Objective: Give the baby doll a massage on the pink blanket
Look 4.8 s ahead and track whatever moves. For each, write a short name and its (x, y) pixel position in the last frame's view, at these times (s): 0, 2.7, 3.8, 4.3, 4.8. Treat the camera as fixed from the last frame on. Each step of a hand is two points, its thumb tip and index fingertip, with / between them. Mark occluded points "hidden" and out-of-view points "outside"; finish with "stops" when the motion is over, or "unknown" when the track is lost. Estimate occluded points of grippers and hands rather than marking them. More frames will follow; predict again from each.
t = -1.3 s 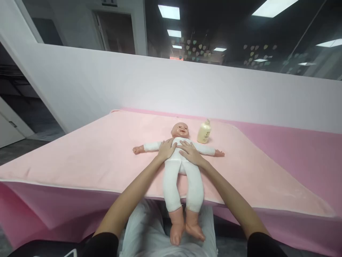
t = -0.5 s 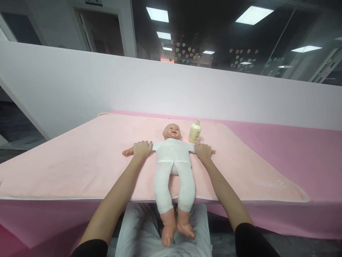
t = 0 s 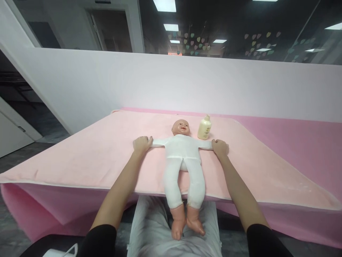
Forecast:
left hand: (151, 137)/(148, 143) (159, 136)/(155, 133) (168, 143)/(174, 135) (161, 138)/(157, 132) (162, 137)/(155, 131)
right hand: (214, 140)/(214, 145) (199, 140)/(203, 136) (196, 145)/(190, 139) (200, 140)/(204, 136) (202, 140)/(207, 135)

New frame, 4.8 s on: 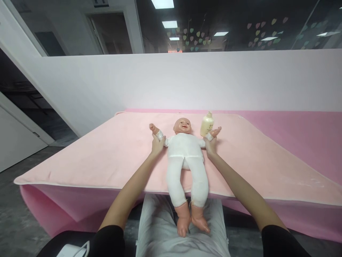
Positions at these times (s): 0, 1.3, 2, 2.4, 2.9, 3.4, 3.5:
left hand: (164, 136)/(157, 130) (159, 135)/(158, 135) (168, 139)/(167, 133) (160, 134)/(158, 134) (168, 139)/(164, 132) stops
right hand: (205, 138)/(210, 132) (208, 135)/(210, 133) (200, 140)/(201, 135) (210, 134)/(209, 131) (201, 139)/(203, 135) stops

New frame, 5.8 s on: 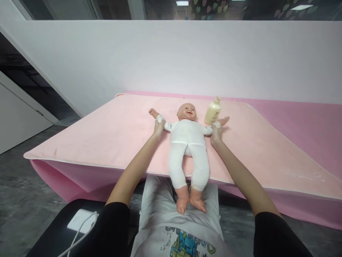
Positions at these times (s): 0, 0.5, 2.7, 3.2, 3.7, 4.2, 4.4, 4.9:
right hand: (209, 125)/(212, 120) (205, 127)/(205, 118) (200, 129)/(198, 120) (212, 127)/(215, 124) (202, 125)/(201, 119) (201, 124)/(200, 128) (202, 124)/(201, 129) (209, 131)/(205, 126)

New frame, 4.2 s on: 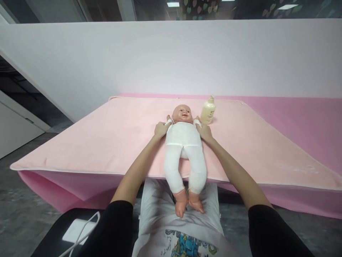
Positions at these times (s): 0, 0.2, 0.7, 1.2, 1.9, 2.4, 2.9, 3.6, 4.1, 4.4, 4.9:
left hand: (171, 123)/(167, 129) (170, 123)/(168, 128) (164, 134)/(165, 131) (163, 135)/(163, 131) (167, 122)/(168, 125) (165, 139)/(164, 134) (167, 131)/(170, 126) (168, 122)/(167, 126) (166, 137)/(166, 132) (165, 137)/(163, 134) (168, 122)/(167, 126)
right hand: (196, 123)/(196, 127) (198, 124)/(197, 129) (205, 130)/(200, 125) (206, 135)/(202, 133) (198, 124)/(198, 127) (204, 136)/(201, 135) (201, 130)/(198, 127) (197, 125)/(198, 129) (203, 137)/(200, 134) (203, 136)/(199, 133) (197, 125)/(197, 128)

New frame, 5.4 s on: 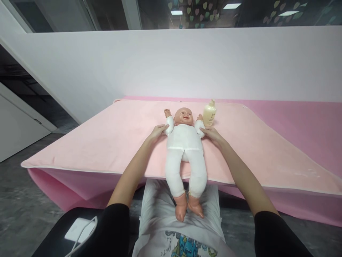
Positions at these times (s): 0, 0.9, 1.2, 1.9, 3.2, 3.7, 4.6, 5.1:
left hand: (170, 126)/(170, 127) (167, 138)/(169, 133) (171, 128)/(172, 128) (171, 125)/(169, 129) (172, 128)/(172, 130) (172, 123)/(170, 130) (168, 139)/(171, 134) (171, 126)/(169, 130)
right hand: (199, 129)/(198, 130) (201, 135)/(198, 131) (199, 128)/(198, 131) (198, 129)/(197, 130) (197, 129)/(197, 131) (197, 128)/(198, 131) (201, 135)/(198, 134) (197, 127)/(198, 132)

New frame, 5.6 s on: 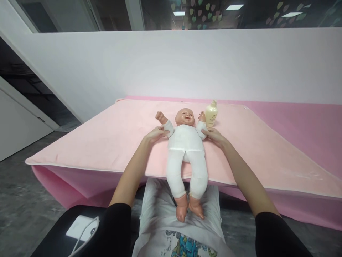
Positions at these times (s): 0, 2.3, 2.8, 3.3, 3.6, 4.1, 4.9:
left hand: (170, 133)/(172, 129) (162, 123)/(163, 119) (158, 121)/(156, 123) unknown
right hand: (201, 132)/(199, 132) (211, 125)/(210, 120) (212, 126)/(211, 124) (219, 123)/(219, 126) (235, 128)/(237, 126) (212, 124)/(210, 129) (210, 125)/(216, 118)

